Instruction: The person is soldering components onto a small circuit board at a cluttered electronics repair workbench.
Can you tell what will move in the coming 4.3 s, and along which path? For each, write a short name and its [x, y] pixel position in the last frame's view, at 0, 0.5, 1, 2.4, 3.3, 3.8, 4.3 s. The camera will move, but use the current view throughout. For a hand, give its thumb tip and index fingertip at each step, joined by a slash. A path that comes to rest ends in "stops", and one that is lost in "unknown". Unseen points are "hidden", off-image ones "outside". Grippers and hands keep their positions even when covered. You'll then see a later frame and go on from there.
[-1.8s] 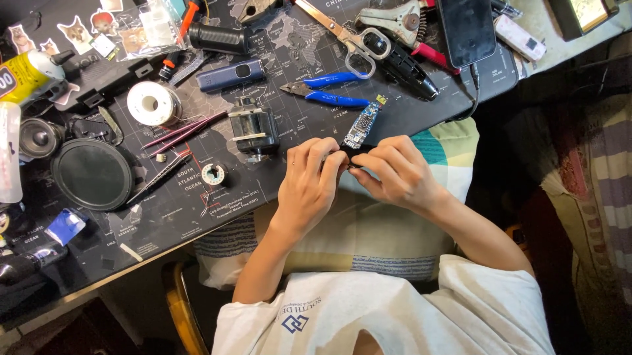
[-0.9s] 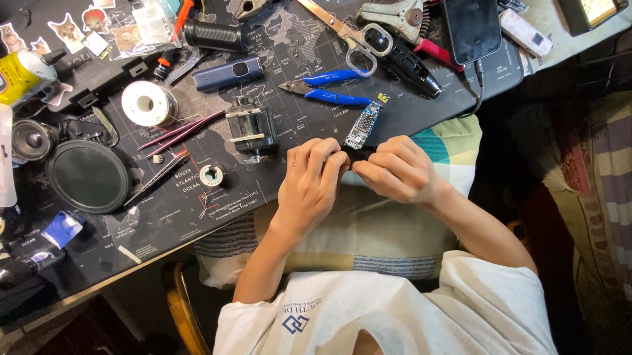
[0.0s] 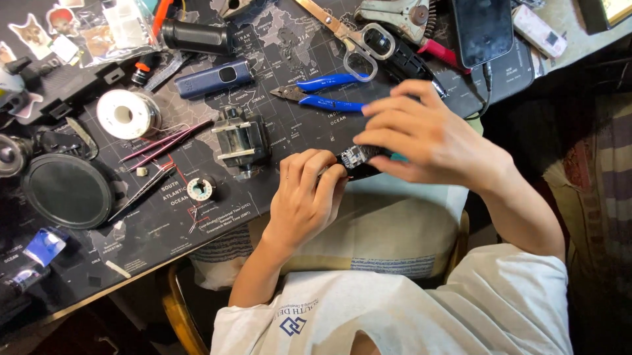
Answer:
small circuit board in black housing: [359, 158] [361, 167] [357, 173] stops
left hand: [340, 171]/[337, 171] [339, 176]/[334, 173] [336, 177]/[330, 178] stops
right hand: [368, 154]/[361, 141] [359, 178]/[362, 153] [357, 182]/[360, 162] [360, 182]/[360, 162] [357, 182]/[360, 162] [361, 172]/[362, 167] [362, 172]/[361, 166]

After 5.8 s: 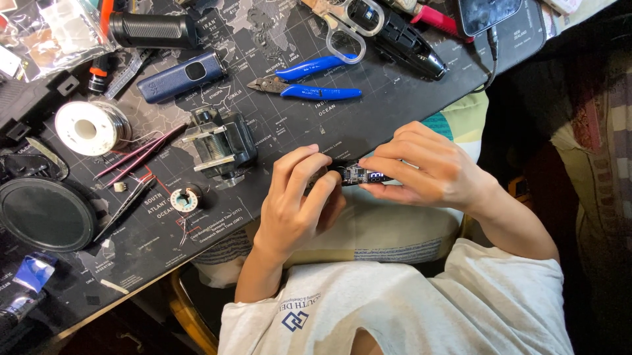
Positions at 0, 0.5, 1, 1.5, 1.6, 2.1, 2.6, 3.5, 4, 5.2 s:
small circuit board in black housing: [362, 175] [363, 175] [363, 176] [362, 175] [363, 175] [364, 175] [369, 174] [357, 165] [346, 157] [351, 138]
left hand: [332, 178]/[336, 179] [333, 178]/[336, 179] [332, 179]/[336, 179] [333, 178]/[337, 179] [334, 177]/[337, 179] [337, 179]/[340, 178] [340, 180]/[341, 180] [328, 171]/[330, 174] [323, 164]/[324, 165] [322, 160]/[324, 157]
right hand: [363, 172]/[364, 167] [362, 171]/[365, 166] [362, 171]/[365, 165] [361, 170]/[365, 164] [360, 171]/[364, 163] [361, 174]/[364, 165] [363, 181]/[367, 162] [352, 170]/[353, 151] [345, 166]/[342, 162] [513, 109]/[533, 90]

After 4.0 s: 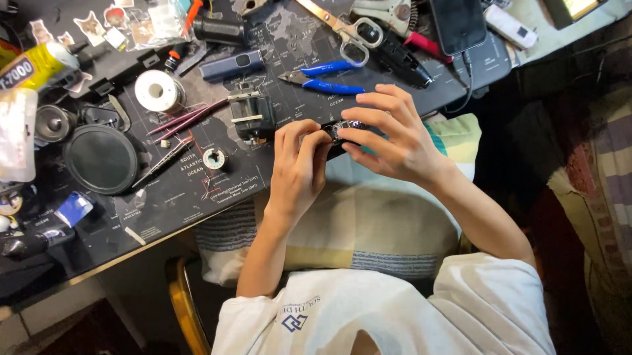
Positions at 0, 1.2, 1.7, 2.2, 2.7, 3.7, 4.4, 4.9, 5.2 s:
small circuit board in black housing: [345, 132] [350, 117] [350, 112] [346, 116] [351, 111] stops
black-handled soldering iron: hidden hidden hidden hidden [428, 152] [397, 149] [398, 153] stops
left hand: [326, 140]/[326, 139] [325, 133]/[327, 131] [333, 131]/[333, 134] [332, 138]/[333, 140] [338, 138]/[335, 137] [335, 136]/[336, 136] [335, 137]/[336, 137] [333, 134]/[335, 137] [338, 136]/[333, 140]
right hand: [343, 139]/[341, 133] [476, 95]/[492, 84] unknown

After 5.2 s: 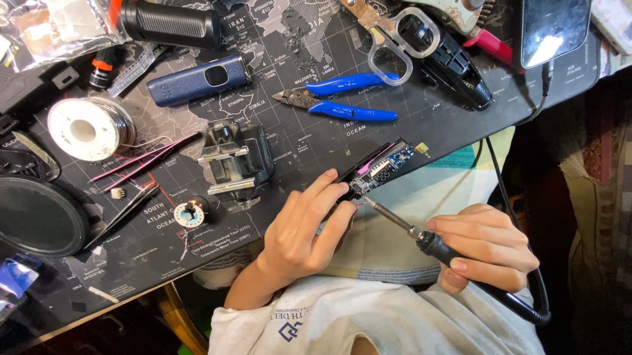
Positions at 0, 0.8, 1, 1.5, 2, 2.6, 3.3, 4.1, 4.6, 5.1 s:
black-handled soldering iron: [444, 253] [456, 264] [458, 267] [445, 259] [436, 256] [432, 254] [433, 254] [429, 252] [425, 249] [425, 249]
right hand: [450, 275]/[458, 259] [465, 288]/[472, 270] [467, 289]/[474, 273] [448, 276]/[459, 265] [433, 274]/[443, 263] [430, 273]/[434, 268] [431, 269]/[436, 267] [428, 267]/[430, 265] [426, 261]/[430, 262] [424, 261]/[428, 262]

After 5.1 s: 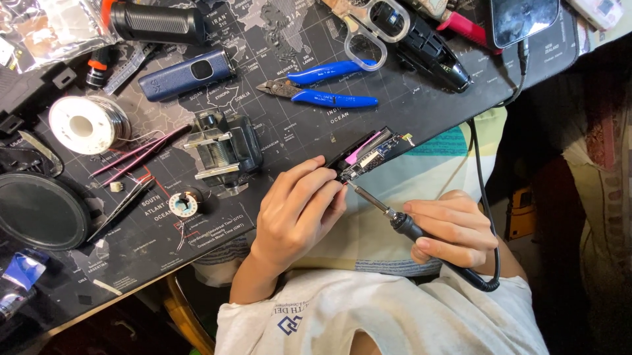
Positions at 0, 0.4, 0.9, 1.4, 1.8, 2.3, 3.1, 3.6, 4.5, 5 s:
black-handled soldering iron: [416, 232] [416, 231] [415, 231] [414, 230] [412, 229] [411, 229] [408, 231] [407, 234] [460, 240] [468, 226]
right hand: [415, 244]/[419, 245] [416, 245]/[420, 245] [415, 243]/[419, 245] [415, 241]/[418, 244] [413, 245]/[417, 242] [410, 246]/[416, 243] [408, 244]/[411, 245] [403, 245]/[408, 248] [456, 260]/[473, 256] [464, 242]/[479, 250]

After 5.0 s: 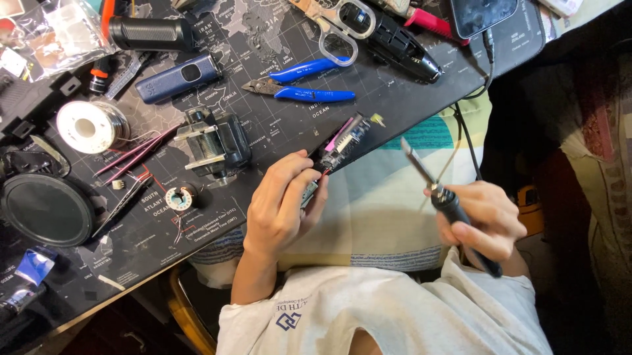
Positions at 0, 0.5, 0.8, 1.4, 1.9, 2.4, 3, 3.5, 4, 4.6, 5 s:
small circuit board in black housing: [341, 145] [340, 149] [343, 150] [348, 157] [342, 154] [339, 154] [341, 152] [342, 154] [342, 152] [342, 153] [346, 156]
black-handled soldering iron: [449, 205] [433, 133] [468, 135] [410, 139] [367, 130] [365, 134] stops
left hand: [322, 175]/[314, 175] [329, 176]/[310, 164] [331, 175]/[314, 166] [334, 181]/[319, 166] [326, 170]/[321, 161] [316, 154]/[318, 159] [317, 151]/[318, 160] [319, 152]/[318, 160] [319, 148]/[318, 158] [320, 149]/[324, 153] [315, 156]/[326, 158]
right hand: [448, 222]/[460, 226] [414, 166]/[420, 155] [459, 163]/[465, 146] [395, 175]/[400, 170] [350, 154]/[359, 154] [350, 157]/[357, 159] [352, 159]/[362, 164] [351, 162]/[364, 164] [350, 157]/[359, 159] [354, 158]/[362, 160] [355, 161]/[362, 160]

